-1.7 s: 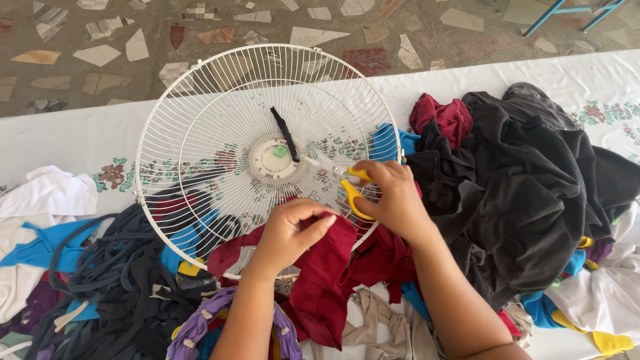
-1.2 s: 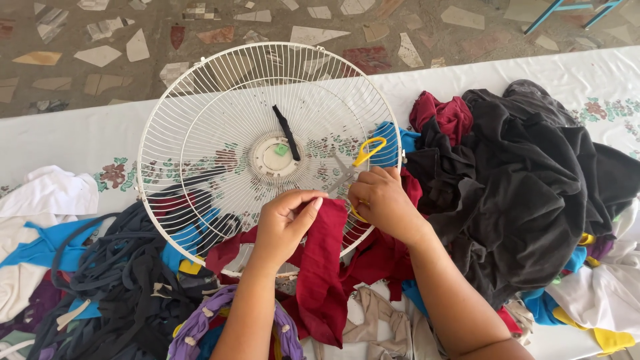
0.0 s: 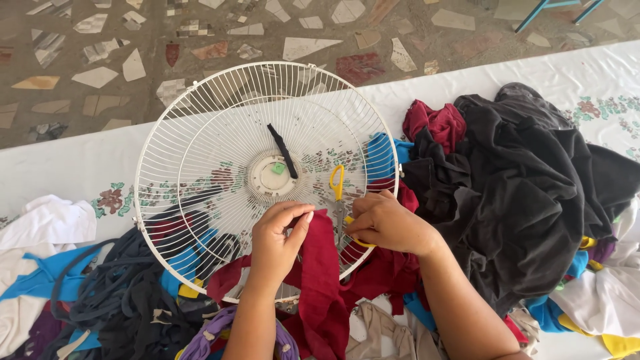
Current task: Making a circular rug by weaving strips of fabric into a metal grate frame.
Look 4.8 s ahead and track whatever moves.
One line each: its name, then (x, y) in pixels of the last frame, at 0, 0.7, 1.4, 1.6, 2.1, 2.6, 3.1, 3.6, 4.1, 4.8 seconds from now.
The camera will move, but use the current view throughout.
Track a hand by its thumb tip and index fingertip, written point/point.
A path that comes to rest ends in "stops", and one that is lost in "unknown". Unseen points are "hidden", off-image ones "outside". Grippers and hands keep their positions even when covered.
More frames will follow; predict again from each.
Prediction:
dark red fabric strip: (320, 277) (332, 272) (339, 276) (339, 274) (333, 272) (330, 271) (329, 277) (326, 271) stops
left hand: (310, 216)/(312, 207) (292, 208)/(291, 181) (307, 221)/(314, 223) (325, 232)/(329, 218) (330, 222)/(322, 217) (325, 220)/(320, 212) (329, 224)/(323, 216) (317, 221)/(314, 212) (322, 225)/(325, 215) (319, 225)/(314, 222)
right hand: (357, 239)/(347, 234) (355, 236)/(360, 229) (354, 220)/(353, 213) (351, 220)/(356, 214) (340, 215)/(355, 217) (352, 209)/(340, 204) (338, 225)/(337, 214) (329, 237)/(324, 219) (324, 237)/(320, 230) (322, 242)/(315, 241)

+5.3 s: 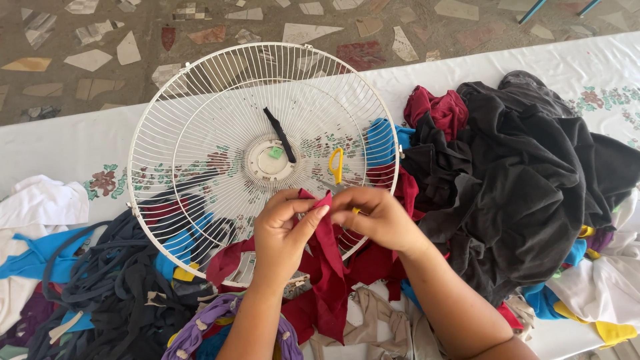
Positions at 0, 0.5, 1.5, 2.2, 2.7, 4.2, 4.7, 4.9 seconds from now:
left hand: (321, 210)/(320, 206) (339, 220)/(331, 212) (328, 209)/(323, 202) (329, 210)/(323, 201) (327, 208)/(319, 201) (319, 208)/(317, 202) (335, 219)/(331, 206) (331, 215)/(328, 205)
right hand: (337, 218)/(330, 210) (343, 205)/(341, 205) (356, 196)/(355, 195) (344, 207)/(345, 199) (339, 208)/(346, 201) (332, 218)/(324, 211) (341, 211)/(344, 206) (344, 207)/(342, 201)

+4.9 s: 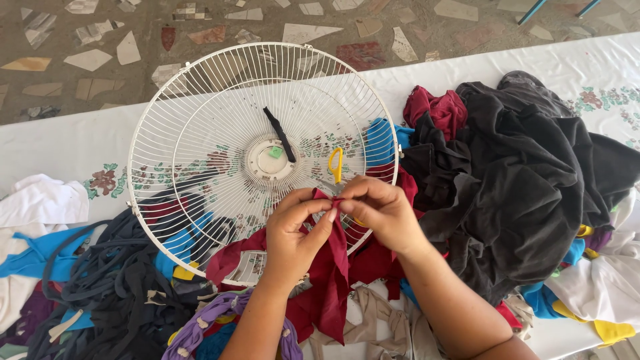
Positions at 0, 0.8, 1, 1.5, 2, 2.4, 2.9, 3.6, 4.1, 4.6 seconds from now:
yellow-handled scissors: (338, 180) (339, 157) (346, 158) (323, 193) (329, 205) (330, 206) (332, 207) (333, 208) (352, 178) (355, 177)
dark red fabric strip: (330, 262) (312, 245) (314, 244) (314, 245) (314, 247) (313, 247) (315, 248) (315, 248) (315, 250) (325, 255)
left hand: (334, 215)/(330, 204) (284, 200)/(284, 191) (285, 195)/(288, 187) (295, 195)/(292, 190) (294, 197)/(292, 192) (288, 193)/(289, 192) (291, 193)/(289, 196) (291, 195)/(290, 196) (293, 198)/(295, 192) (319, 215)/(333, 205)
right hand: (346, 207)/(344, 201) (369, 180)/(362, 180) (355, 194)/(347, 192) (347, 219)/(340, 211) (337, 239)/(329, 197) (339, 232)/(333, 198) (338, 232)/(337, 200) (337, 242)/(338, 205) (361, 202)/(365, 159) (361, 208)/(354, 200)

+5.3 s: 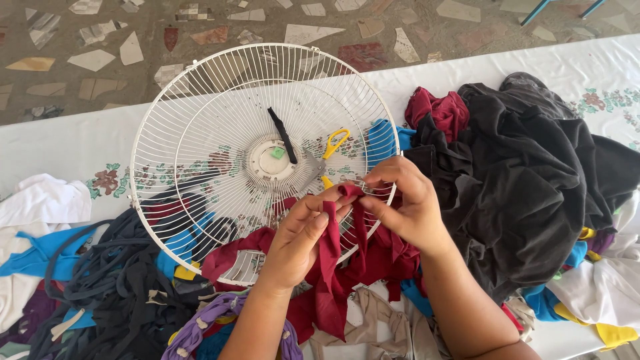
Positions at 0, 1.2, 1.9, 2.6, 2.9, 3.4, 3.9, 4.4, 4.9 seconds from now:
dark red fabric strip: (328, 255) (336, 260) (335, 263) (333, 265) (331, 268) stops
left hand: (320, 216)/(338, 196) (345, 219)/(342, 212) (336, 214)/(333, 207) (334, 212)/(328, 207) (332, 214)/(324, 212) (330, 213)/(326, 206) (333, 219)/(331, 209) (334, 219)/(333, 208) (332, 219)/(326, 216)
right hand: (363, 202)/(371, 182) (363, 193)/(359, 196) (349, 210)/(345, 200) (345, 208)/(340, 205) (338, 215)/(340, 207) (340, 219)/(341, 213) (351, 222)/(344, 210) (348, 214)/(346, 210) (341, 217)/(346, 210)

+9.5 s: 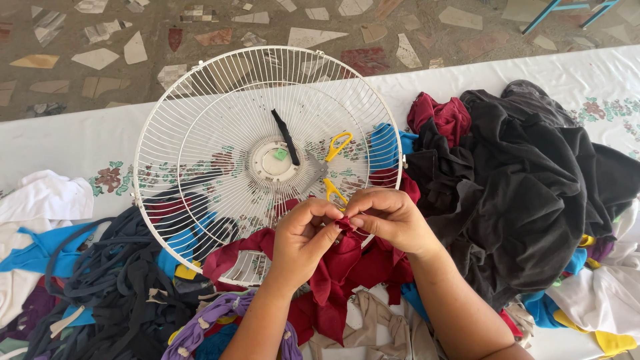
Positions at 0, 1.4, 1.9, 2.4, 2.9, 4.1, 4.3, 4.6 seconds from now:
dark red fabric strip: (334, 272) (333, 271) (334, 270) (332, 270) (333, 271) (341, 270) (345, 268) (345, 266)
left hand: (339, 226)/(337, 218) (339, 226)/(338, 219) (338, 226)/(334, 218) (335, 222)/(329, 217) (334, 224)/(332, 216) (347, 236)/(345, 228) stops
right hand: (353, 223)/(348, 218) (353, 226)/(349, 219) (350, 230)/(347, 217) (348, 219)/(348, 210) (352, 221)/(346, 213) (357, 221)/(354, 219) (357, 209)/(355, 209) (364, 196)/(358, 198)

